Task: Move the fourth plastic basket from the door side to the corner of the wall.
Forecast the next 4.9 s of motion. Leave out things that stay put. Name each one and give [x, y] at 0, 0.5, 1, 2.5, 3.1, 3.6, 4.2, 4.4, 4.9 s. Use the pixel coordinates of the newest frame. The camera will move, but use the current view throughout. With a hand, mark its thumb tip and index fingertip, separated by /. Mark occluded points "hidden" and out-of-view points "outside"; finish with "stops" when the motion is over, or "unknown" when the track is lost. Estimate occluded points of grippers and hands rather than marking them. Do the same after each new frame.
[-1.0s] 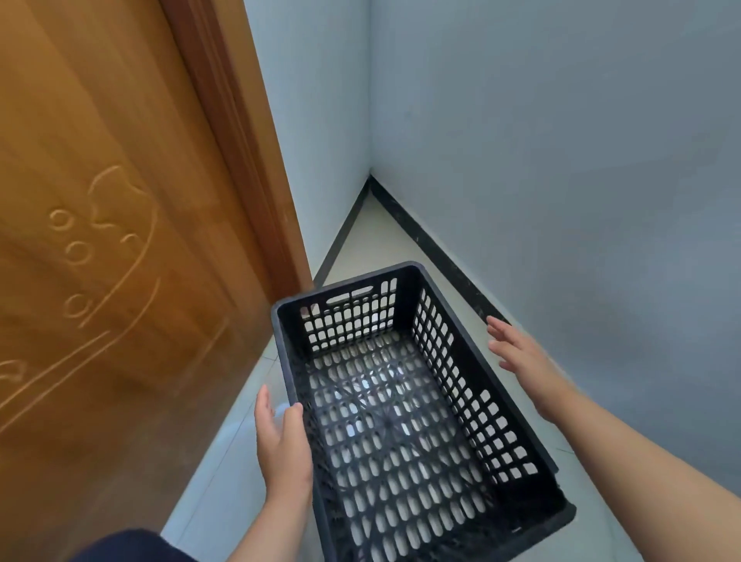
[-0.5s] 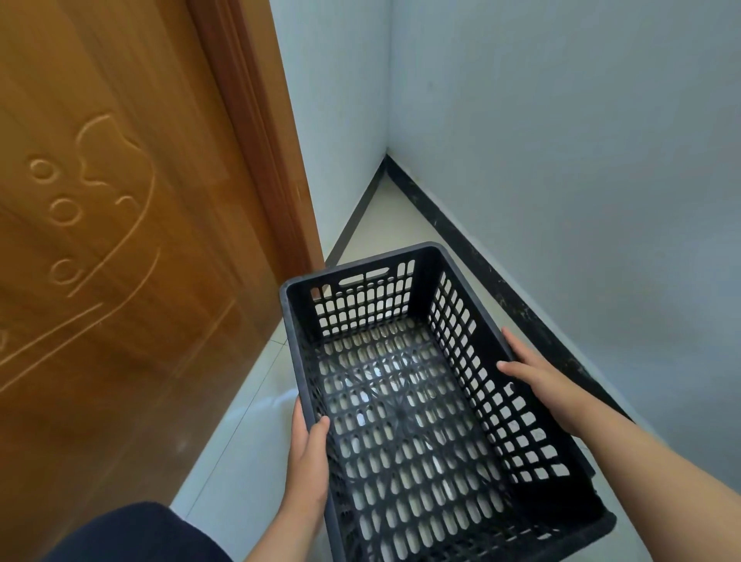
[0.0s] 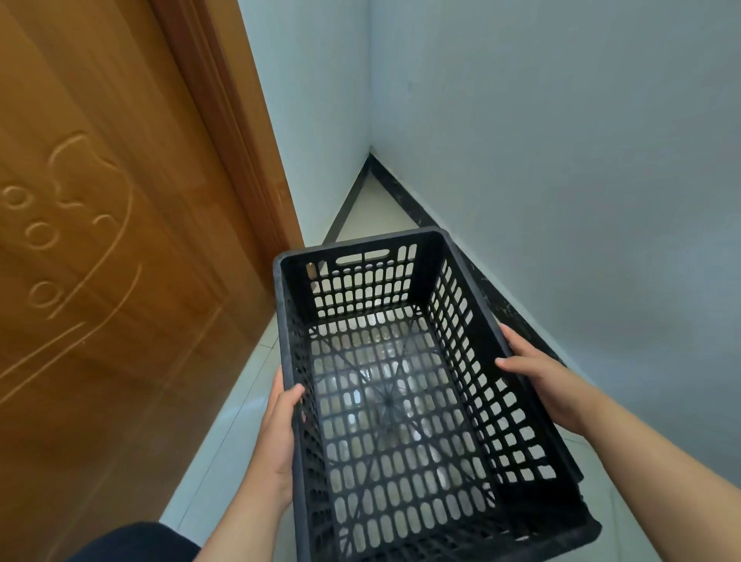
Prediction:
black plastic basket: [403, 400] [470, 325] hidden hidden hidden hidden hidden hidden hidden
left hand: [302, 380]/[292, 357] [271, 200]/[316, 211] unknown
right hand: [494, 365]/[488, 323] [659, 269]/[616, 216] unknown

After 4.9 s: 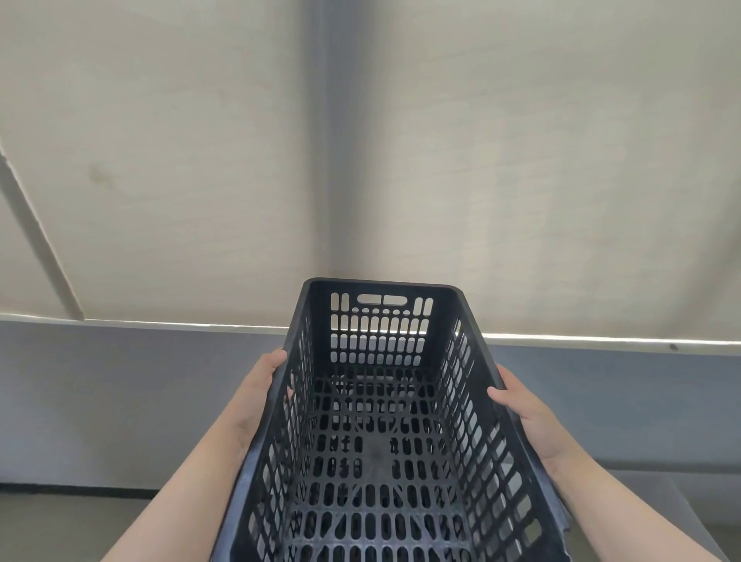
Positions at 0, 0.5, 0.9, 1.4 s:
left hand: [288, 356]/[302, 380] [292, 352]/[283, 330] [324, 383]/[311, 333] [322, 387]/[317, 335]
right hand: [487, 389]/[473, 365] [485, 387]/[487, 355] [459, 398]/[463, 343] [462, 399]/[463, 344]

